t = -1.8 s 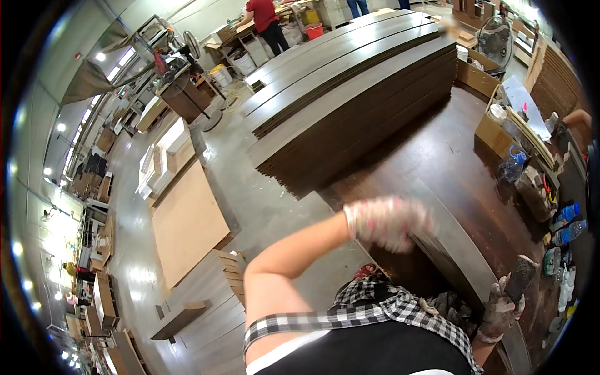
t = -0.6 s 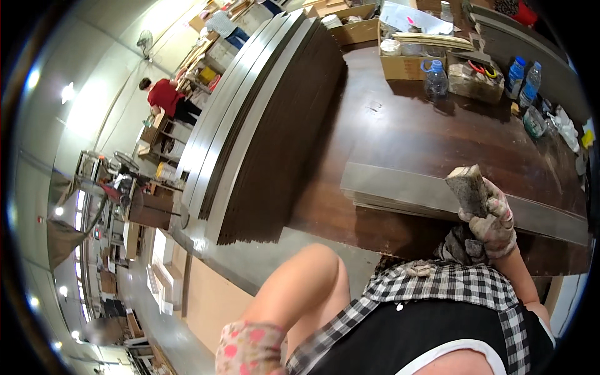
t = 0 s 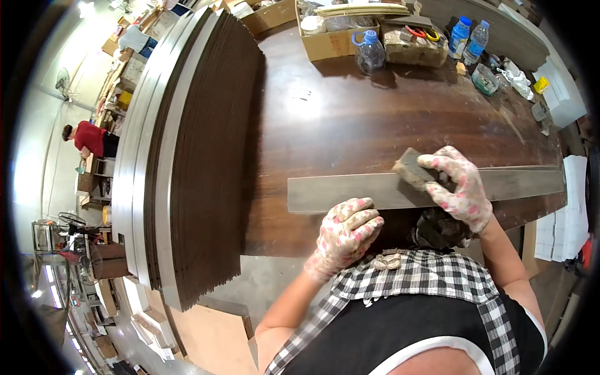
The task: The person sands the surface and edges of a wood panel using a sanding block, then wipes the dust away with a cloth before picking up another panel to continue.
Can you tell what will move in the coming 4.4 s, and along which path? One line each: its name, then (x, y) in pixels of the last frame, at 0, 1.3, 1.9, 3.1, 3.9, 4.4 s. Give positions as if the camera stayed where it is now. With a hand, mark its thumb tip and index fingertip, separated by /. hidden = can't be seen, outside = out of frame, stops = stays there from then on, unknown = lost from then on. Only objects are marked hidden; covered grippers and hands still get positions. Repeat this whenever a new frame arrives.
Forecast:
dark sanding block: (415, 170) (325, 150) (385, 153) (503, 134) (556, 138) (567, 161)
long grey wood panel: (422, 188) (449, 176) (461, 175) (463, 165) (470, 173) (474, 166)
left hand: (377, 228)/(380, 221) (404, 217)/(409, 207) (427, 206)/(432, 200) (485, 171)/(484, 131) (477, 177)/(479, 132) (482, 174)/(474, 132)
right hand: (430, 186)/(423, 160) (341, 154)/(331, 142) (406, 167)/(401, 146) (511, 145)/(510, 135) (558, 141)/(557, 141) (570, 168)/(569, 161)

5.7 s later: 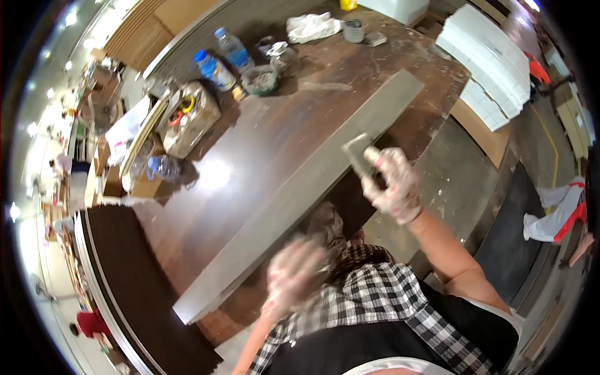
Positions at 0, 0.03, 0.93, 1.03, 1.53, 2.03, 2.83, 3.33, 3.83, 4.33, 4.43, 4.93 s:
dark sanding block: (362, 156) (348, 170) (190, 321) (187, 332) (228, 282) (403, 116) (388, 102) (274, 214) (308, 168) (413, 33) (414, 36) (435, 85)
long grey wood panel: (300, 192) (300, 192) (300, 192) (300, 192) (300, 192) (300, 192) (305, 186) (307, 192) (313, 201) (327, 198) (320, 201) (308, 199)
dirty crumpled cloth: (324, 227) (324, 227) (285, 311) (284, 315) (294, 296) (307, 271) stops
left hand: (315, 270)/(320, 247) (322, 269)/(329, 245) (275, 316)/(260, 302) (272, 315)/(259, 300) (298, 289)/(301, 270) (287, 286)/(289, 273) (264, 255)/(242, 218) (269, 258)/(246, 223) (273, 261)/(244, 231) (269, 269)/(240, 230) (266, 269)/(236, 229) (259, 266)/(248, 255)
right hand: (366, 175)/(368, 151) (352, 191)/(352, 170) (204, 327)/(193, 325) (200, 335)/(191, 335) (248, 295)/(232, 289) (411, 128)/(411, 109) (395, 125)/(403, 100) (297, 220)/(280, 206) (328, 178)/(315, 164) (422, 41)/(422, 28) (426, 45)/(424, 34) (454, 106)/(436, 87)

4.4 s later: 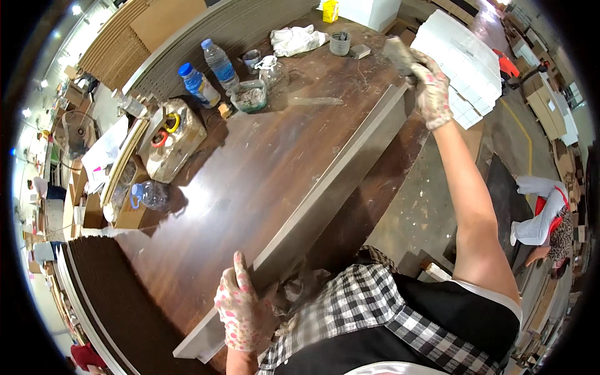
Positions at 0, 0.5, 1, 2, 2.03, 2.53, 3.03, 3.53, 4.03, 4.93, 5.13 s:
dark sanding block: (400, 56) (421, 104) (309, 195) (196, 345) (194, 349) (180, 356) (198, 352) (226, 308) (307, 199) (387, 103) (319, 191)
long grey wood panel: (307, 217) (295, 217) (293, 224) (296, 259) (298, 258) (292, 251) (314, 216) (298, 241) (303, 228) (314, 225) (302, 245)
left hand: (271, 291)/(239, 254) (263, 288)/(252, 278) (269, 289)/(265, 274) (292, 332)/(288, 323) (293, 331)/(289, 320) (289, 326)/(287, 312) (297, 300)/(300, 289) (284, 328)/(282, 321) (293, 296)/(255, 277) (289, 291)/(267, 269) (287, 306)/(279, 298)
right hand: (412, 65)/(409, 54) (438, 122)/(422, 105) (332, 199)/(310, 182) (207, 344)/(187, 342) (205, 347)/(185, 346) (190, 352)/(178, 351) (212, 350)/(196, 341) (242, 310)/(228, 297) (318, 206)/(312, 192) (396, 111)/(392, 96) (336, 199)/(326, 182)

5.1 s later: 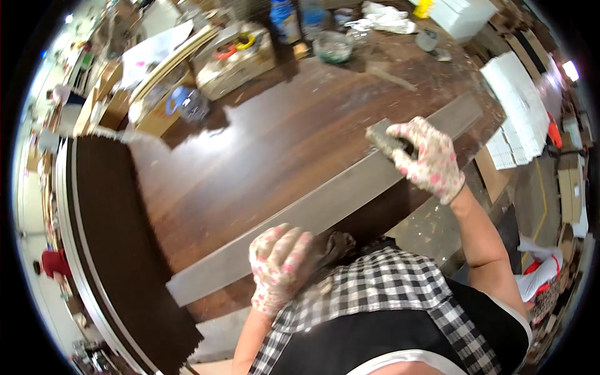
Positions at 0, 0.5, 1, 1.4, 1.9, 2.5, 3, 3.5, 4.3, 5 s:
dark sanding block: (385, 139) (179, 273) (412, 115) (467, 86) (471, 95) (460, 132) (338, 217) (192, 293) (191, 299) (383, 198)
long grey wood panel: (328, 203) (308, 212) (335, 183) (350, 171) (344, 157) (338, 160) (321, 173) stops
dirty crumpled cloth: (329, 250) (329, 250) (329, 250) (329, 250) (329, 250) (329, 250) (299, 250) (277, 288) (300, 239) (311, 246)
left hand: (307, 249)/(307, 235) (245, 290)/(236, 285) (293, 251)/(275, 225) (296, 239)/(272, 210) (292, 234)/(263, 205) (293, 233)/(268, 205) (324, 263)/(336, 251) (279, 292)/(268, 276) (299, 264)/(292, 243) (323, 261)/(326, 243)
right hand: (398, 151)/(395, 133) (200, 278)/(193, 270) (423, 125)/(417, 107) (473, 98)/(475, 86) (477, 112)/(477, 97) (459, 147)/(472, 128) (340, 234)/(342, 217) (208, 305)/(193, 300) (208, 304)/(198, 302) (387, 213)/(389, 204)

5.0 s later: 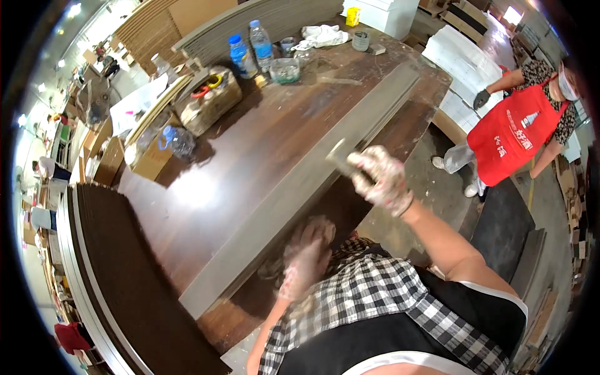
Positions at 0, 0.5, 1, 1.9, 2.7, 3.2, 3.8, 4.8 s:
dark sanding block: (345, 159) (461, 105) (393, 225) (413, 211) (348, 137) (361, 140) (380, 153) (338, 270)
long grey wood panel: (300, 186) (329, 174) (335, 145) (317, 170) (317, 216) (305, 234) (332, 184) (371, 166)
dirty crumpled cloth: (307, 242) (322, 268) stops
left hand: (323, 250)/(319, 230) (314, 243)/(293, 217) (324, 255)/(294, 209) (307, 251)/(285, 206) (315, 263)/(276, 226) (229, 313)/(178, 296) (294, 280)/(261, 239) (309, 279)/(285, 238)
right hand: (356, 173)/(350, 159) (467, 112)/(467, 109) (403, 232)/(395, 226) (433, 215)/(403, 195) (380, 148)/(359, 126) (390, 149)/(364, 124) (419, 157)/(387, 130) (329, 267)/(309, 269)

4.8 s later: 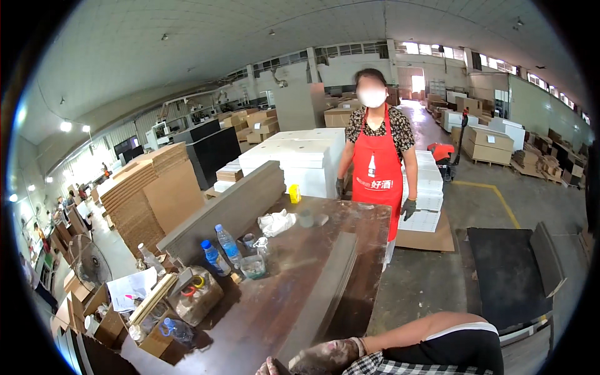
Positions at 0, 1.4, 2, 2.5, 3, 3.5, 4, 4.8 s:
dark sanding block: (307, 366) outside (292, 364) (330, 335) (327, 337) (307, 359) (302, 369) (303, 367)
long grey wood panel: (322, 305) (318, 310) (292, 343) (279, 373) outside outside outside hidden
left hand: outside/(267, 357) outside/(268, 362) outside/(273, 358) outside/(267, 359) outside unknown
right hand: (299, 365)/(290, 371) (305, 363)/(280, 368) (304, 351)/(279, 364) (337, 316)/(308, 343) (310, 353)/(303, 355) (310, 347)/(283, 358) (307, 364)/(279, 369) (293, 357)/(285, 371)

